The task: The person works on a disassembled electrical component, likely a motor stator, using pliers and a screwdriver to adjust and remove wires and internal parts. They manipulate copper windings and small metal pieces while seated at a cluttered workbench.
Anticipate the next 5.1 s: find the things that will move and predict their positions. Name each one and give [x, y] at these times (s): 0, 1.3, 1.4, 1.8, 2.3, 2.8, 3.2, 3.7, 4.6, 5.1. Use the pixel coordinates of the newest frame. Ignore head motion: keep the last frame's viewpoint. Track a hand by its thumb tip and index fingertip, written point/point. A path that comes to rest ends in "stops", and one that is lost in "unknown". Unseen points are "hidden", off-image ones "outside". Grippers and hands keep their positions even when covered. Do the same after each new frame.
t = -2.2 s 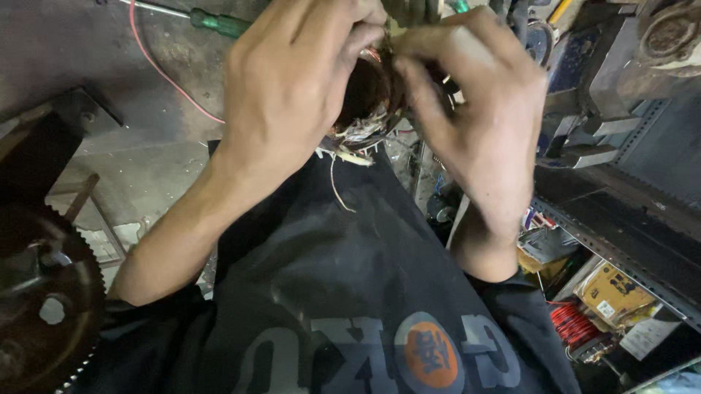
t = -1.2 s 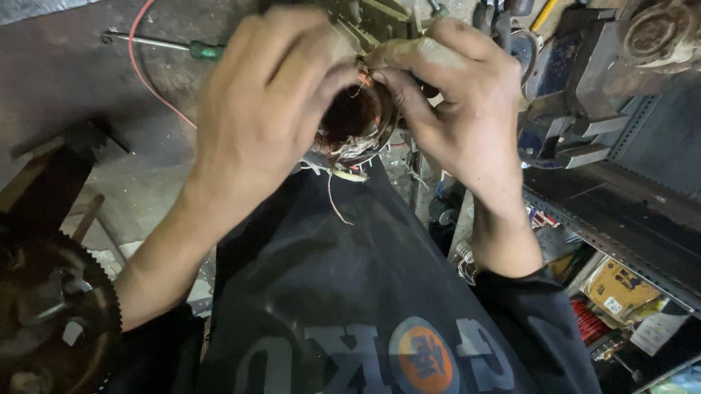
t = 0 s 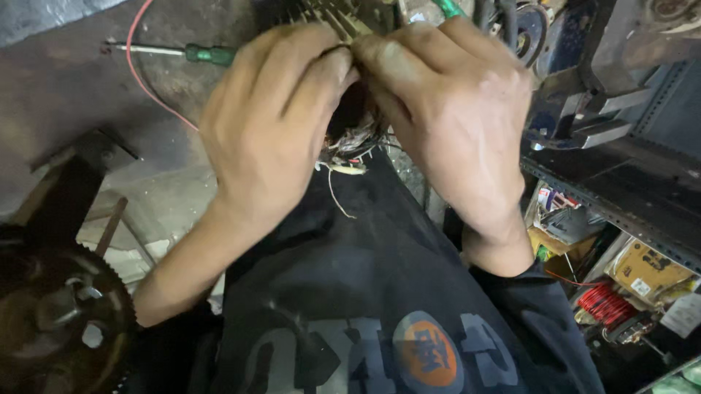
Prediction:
left hand: [344, 81]/[337, 63] [255, 78]/[232, 40] [300, 85]/[264, 28] [338, 83]/[324, 50] [360, 101]/[339, 55] [344, 54]/[341, 33] [325, 38]/[327, 18] [279, 19]/[293, 4] [339, 84]/[341, 47] [327, 69]/[339, 48]
right hand: [380, 75]/[376, 55] [389, 60]/[372, 42] [390, 62]/[373, 45] [396, 72]/[380, 46] [398, 69]/[393, 53] [433, 100]/[437, 76] [389, 93]/[374, 43] [387, 105]/[365, 59] [376, 98]/[380, 64] [368, 105]/[379, 68]

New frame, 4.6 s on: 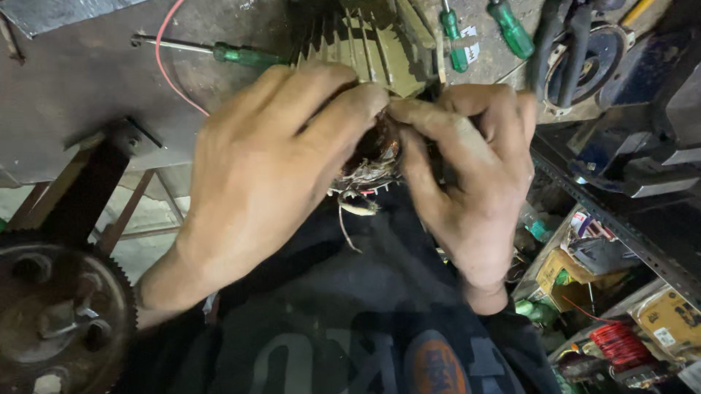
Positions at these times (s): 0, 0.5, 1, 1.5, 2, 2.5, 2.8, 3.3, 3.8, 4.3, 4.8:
finned motor stator with copper windings and yellow base plate: [367, 93] [367, 93] [367, 93] [364, 124] [332, 101] [342, 81] stops
red-handled needle-nose pliers: hidden hidden hidden hidden hidden hidden [684, 166] [671, 135] [670, 242] [369, 220] [338, 210]
left hand: [364, 125]/[371, 91] [356, 101]/[371, 84] [353, 92]/[385, 72] [365, 101]/[379, 85] [285, 126]/[280, 117] [474, 108]/[479, 100] [583, 111]/[586, 106] [601, 89]/[604, 86] [293, 85]/[298, 74] [299, 122]/[298, 98] [302, 148]/[296, 120]
right hand: [406, 134]/[416, 104] [397, 139]/[413, 108] [411, 139]/[429, 111] [457, 139]/[451, 99] [346, 60]/outside [655, 248]/[646, 229] [684, 170]/[699, 165] [683, 127]/[682, 126] outside [378, 239]/[378, 268] [347, 226]/[344, 266]

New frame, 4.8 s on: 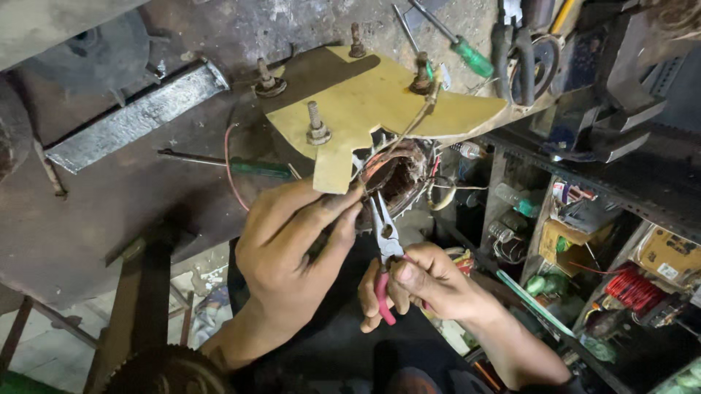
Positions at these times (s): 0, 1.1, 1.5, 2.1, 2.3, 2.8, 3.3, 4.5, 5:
red-handled needle-nose pliers: [389, 254] [424, 273] [413, 274] [439, 252] [422, 271] [411, 270] [407, 275] [407, 279] [412, 295]
left hand: [351, 208]/[348, 186] [371, 203]/[351, 188] [373, 199]/[342, 199] [374, 219]/[352, 201] [360, 206]/[349, 187] [352, 211]/[356, 186] [351, 213]/[347, 192] [346, 214]/[347, 191] [345, 210]/[347, 188]
right hand: [409, 269]/[409, 307] [440, 289]/[430, 317] [446, 277]/[455, 321] [431, 260]/[447, 260] [427, 284]/[429, 298] [446, 275]/[429, 324] [443, 274]/[447, 312] [445, 274]/[446, 327] [442, 287]/[445, 333]

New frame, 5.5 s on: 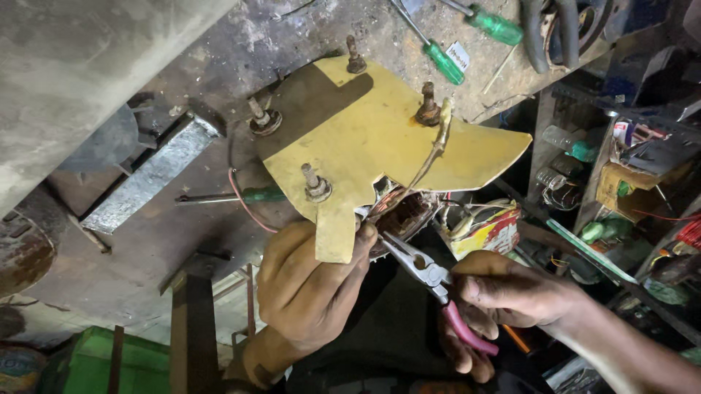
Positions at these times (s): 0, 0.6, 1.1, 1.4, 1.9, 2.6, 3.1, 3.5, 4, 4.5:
red-handled needle-nose pliers: [440, 287] [482, 272] [435, 296] [437, 292] [446, 268] [447, 266] [463, 247] [435, 284] [455, 257] [450, 282]
left hand: [366, 244]/[364, 231] [356, 242]/[349, 233] [362, 243]/[358, 237] [362, 241]/[359, 235] [361, 248]/[349, 237] [368, 239]/[356, 236] [376, 243]/[362, 234] stops
right hand: [474, 288]/[483, 326] [486, 305]/[472, 311] [470, 303]/[462, 353] [466, 291]/[469, 336] [449, 297]/[449, 283] [456, 304]/[456, 290] [469, 252]/[493, 248] [474, 302]/[459, 325] [448, 291]/[462, 273] [480, 308]/[466, 331]

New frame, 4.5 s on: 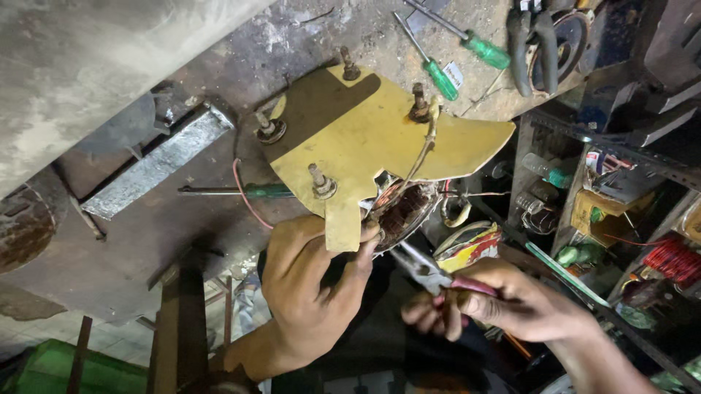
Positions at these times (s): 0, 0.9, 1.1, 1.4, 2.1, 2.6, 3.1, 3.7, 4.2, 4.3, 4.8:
red-handled needle-nose pliers: [440, 282] [438, 278] [454, 258] [440, 273] [441, 261] [441, 269] [437, 264] [468, 232] [450, 254] [447, 256] [440, 230]
left hand: [371, 242]/[363, 227] [370, 248]/[366, 230] [369, 249]/[365, 232] [369, 249]/[364, 234] [368, 246]/[368, 230] [366, 245]/[366, 230] [369, 244]/[369, 229] [382, 232]/[372, 222] [383, 237]/[376, 226] [385, 234]/[378, 222] [382, 234]/[370, 223]
right hand: [469, 305]/[455, 331] [455, 291]/[470, 301] [463, 280]/[477, 265] [450, 307]/[429, 301] [440, 277]/[459, 265] [457, 294]/[439, 302] [443, 296]/[446, 289] [464, 239]/[472, 236] [456, 280]/[457, 276] [449, 279]/[457, 267] [441, 229]/[467, 232]

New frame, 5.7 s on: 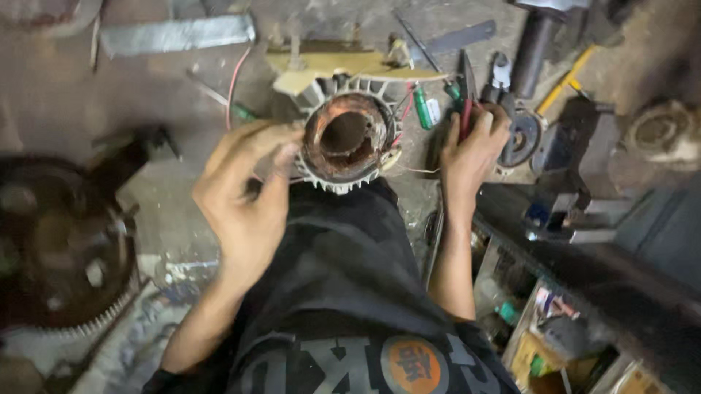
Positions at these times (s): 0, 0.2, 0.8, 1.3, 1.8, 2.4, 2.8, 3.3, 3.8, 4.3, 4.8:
left hand: [294, 145]/[291, 136] [283, 139]/[275, 120] [268, 135]/[262, 137] [322, 223]/[330, 211] [280, 177]/[275, 165] [320, 179]/[306, 145] [336, 190]/[343, 163] [349, 191]/[361, 163] [339, 206]/[351, 182] [331, 207]/[340, 187] [291, 167]/[278, 147]
right hand: [456, 119]/[473, 112] [452, 120]/[471, 109] [314, 148]/[309, 128] [307, 114]/[306, 102] [321, 171]/[302, 152] [347, 182]/[346, 180] [387, 173]/[384, 175] [412, 176]/[414, 173] [393, 206]/[400, 201] [398, 208]/[395, 203] [316, 147]/[309, 131]

